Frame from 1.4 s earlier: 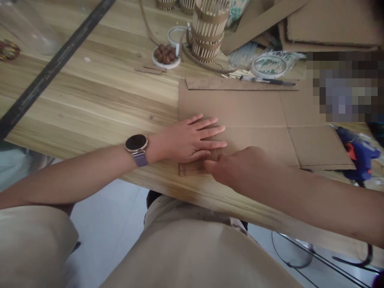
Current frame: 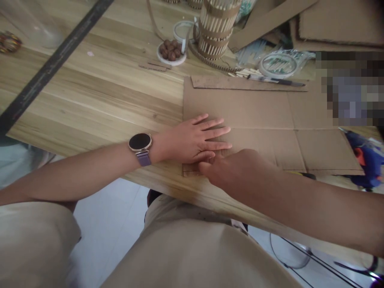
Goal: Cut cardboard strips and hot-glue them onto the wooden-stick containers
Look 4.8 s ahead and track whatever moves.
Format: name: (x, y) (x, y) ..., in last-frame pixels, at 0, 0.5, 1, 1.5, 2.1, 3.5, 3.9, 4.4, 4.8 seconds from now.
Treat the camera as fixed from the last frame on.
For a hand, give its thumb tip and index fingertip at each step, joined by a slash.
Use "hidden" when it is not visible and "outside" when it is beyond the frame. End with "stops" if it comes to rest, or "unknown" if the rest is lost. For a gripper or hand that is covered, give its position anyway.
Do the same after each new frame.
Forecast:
large cardboard sheet: (263, 128) (266, 129) (266, 129) (258, 134) (253, 135) (323, 64) hidden hidden (308, 124)
yellow and black utility knife: (303, 175) (301, 175) (299, 175) (255, 200) (260, 206) stops
left hand: (212, 156)/(229, 147) (209, 153)/(229, 147) (211, 155)/(228, 147) (211, 154)/(225, 141) (179, 158)/(184, 137) unknown
right hand: (229, 170)/(212, 170) (210, 168)/(202, 172) (227, 170)/(210, 170) (220, 198)/(219, 184) (337, 172)/(317, 154) unknown

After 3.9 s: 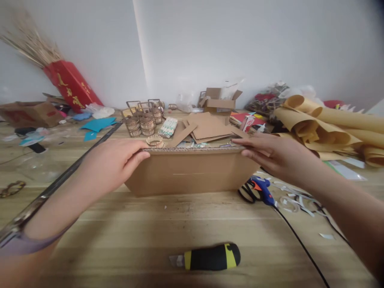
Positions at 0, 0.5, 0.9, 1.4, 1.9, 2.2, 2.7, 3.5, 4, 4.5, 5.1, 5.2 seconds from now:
large cardboard sheet: (189, 170) (197, 172) (194, 188) (181, 184) (181, 184) (178, 185) (177, 185) (176, 186) (173, 186) stops
yellow and black utility knife: (207, 258) (207, 258) (207, 258) (207, 258) (217, 255) (239, 245) (263, 238) (288, 235) (284, 239) (269, 230) stops
left hand: (148, 151)/(144, 153) (142, 215)/(158, 203) (151, 227)/(162, 217) (150, 216)/(157, 212) (153, 216)/(157, 212) (151, 220)/(158, 213) unknown
right hand: (244, 148)/(231, 144) (252, 189)/(244, 188) (244, 212)/(229, 207) (217, 223)/(212, 213) (229, 263)/(216, 250) (250, 252)/(232, 244) (274, 239)/(268, 263) (294, 248)/(284, 232) (291, 252)/(275, 231) (273, 238)/(262, 220) (269, 236)/(264, 224) (270, 239)/(264, 227)

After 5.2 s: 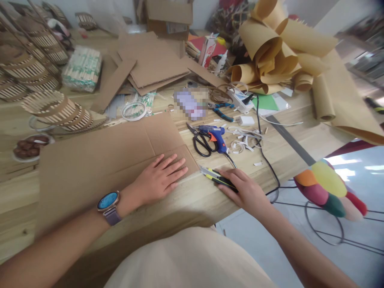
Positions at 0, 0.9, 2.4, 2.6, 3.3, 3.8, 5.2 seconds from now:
large cardboard sheet: (109, 172) (112, 167) (115, 169) (117, 169) (116, 170) hidden (118, 168)
yellow and black utility knife: (220, 178) (215, 175) (203, 178) (200, 179) (198, 187) (188, 190) (189, 186)
left hand: (178, 184)/(187, 170) (145, 193)/(158, 176) (150, 182)/(162, 169) stops
right hand: (220, 185)/(216, 174) (214, 180)/(211, 168) (200, 184)/(198, 172) (196, 186)/(195, 174) (192, 193)/(192, 179) (184, 202)/(184, 187) (181, 194)/(179, 180)

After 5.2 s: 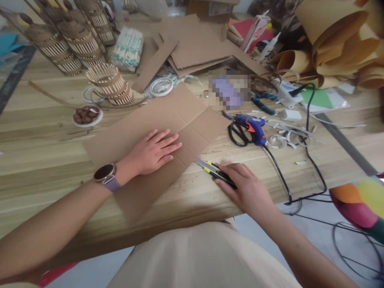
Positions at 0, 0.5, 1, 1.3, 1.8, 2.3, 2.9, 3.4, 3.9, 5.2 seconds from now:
large cardboard sheet: (155, 144) (153, 143) (155, 144) (156, 145) (158, 143) (161, 141) (162, 139) (160, 144) (156, 152) (220, 86)
yellow and black utility knife: (218, 174) (211, 175) (209, 188) (202, 190) (190, 202) (175, 210) (155, 227) (187, 208) (191, 198) (191, 198)
right hand: (216, 177)/(213, 164) (212, 183)/(208, 169) (208, 191)/(204, 175) (202, 196)/(199, 179) (192, 205)/(191, 189) (181, 214)/(181, 200) (163, 231)/(163, 214) (200, 215)/(193, 195) (224, 123)/(223, 116) (286, 93)/(291, 90)

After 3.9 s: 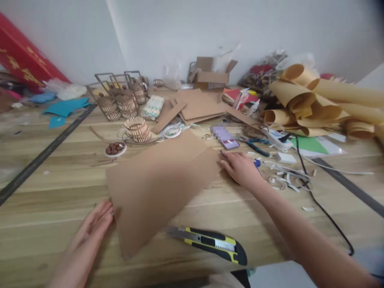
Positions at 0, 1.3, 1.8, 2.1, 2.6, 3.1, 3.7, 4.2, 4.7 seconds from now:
large cardboard sheet: (162, 182) (214, 129) (176, 136) (182, 146) (228, 146) (201, 167) (191, 167) (191, 171) (187, 167)
thin printed cardboard strip: hidden (205, 177) (186, 203) (186, 216) (199, 214) stops
right hand: (222, 161)/(221, 155) (262, 143)/(266, 141) (222, 151)/(226, 148) (228, 164)/(232, 159) (272, 165)/(278, 165) (242, 175)/(248, 178) (236, 177)/(239, 176) (235, 180)/(237, 179) (232, 174)/(234, 174)

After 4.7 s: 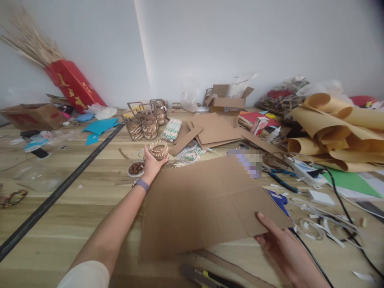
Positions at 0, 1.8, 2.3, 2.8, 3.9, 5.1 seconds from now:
large cardboard sheet: (207, 204) (183, 175) stops
round wooden-stick container: (158, 151) (103, 221) (105, 221) stops
thin printed cardboard strip: (228, 267) (228, 267) (228, 267) hidden (211, 257) (202, 244)
wide cardboard strip: (186, 139) (186, 139) (186, 139) (189, 131) (189, 183) (199, 224)
left hand: (167, 159)/(145, 143) (124, 222)/(74, 213) unknown
right hand: (253, 214)/(255, 212) (223, 193)/(227, 191) (195, 155)/(194, 156) (184, 128)/(186, 129) (207, 200)/(200, 195) (223, 222)/(211, 211)

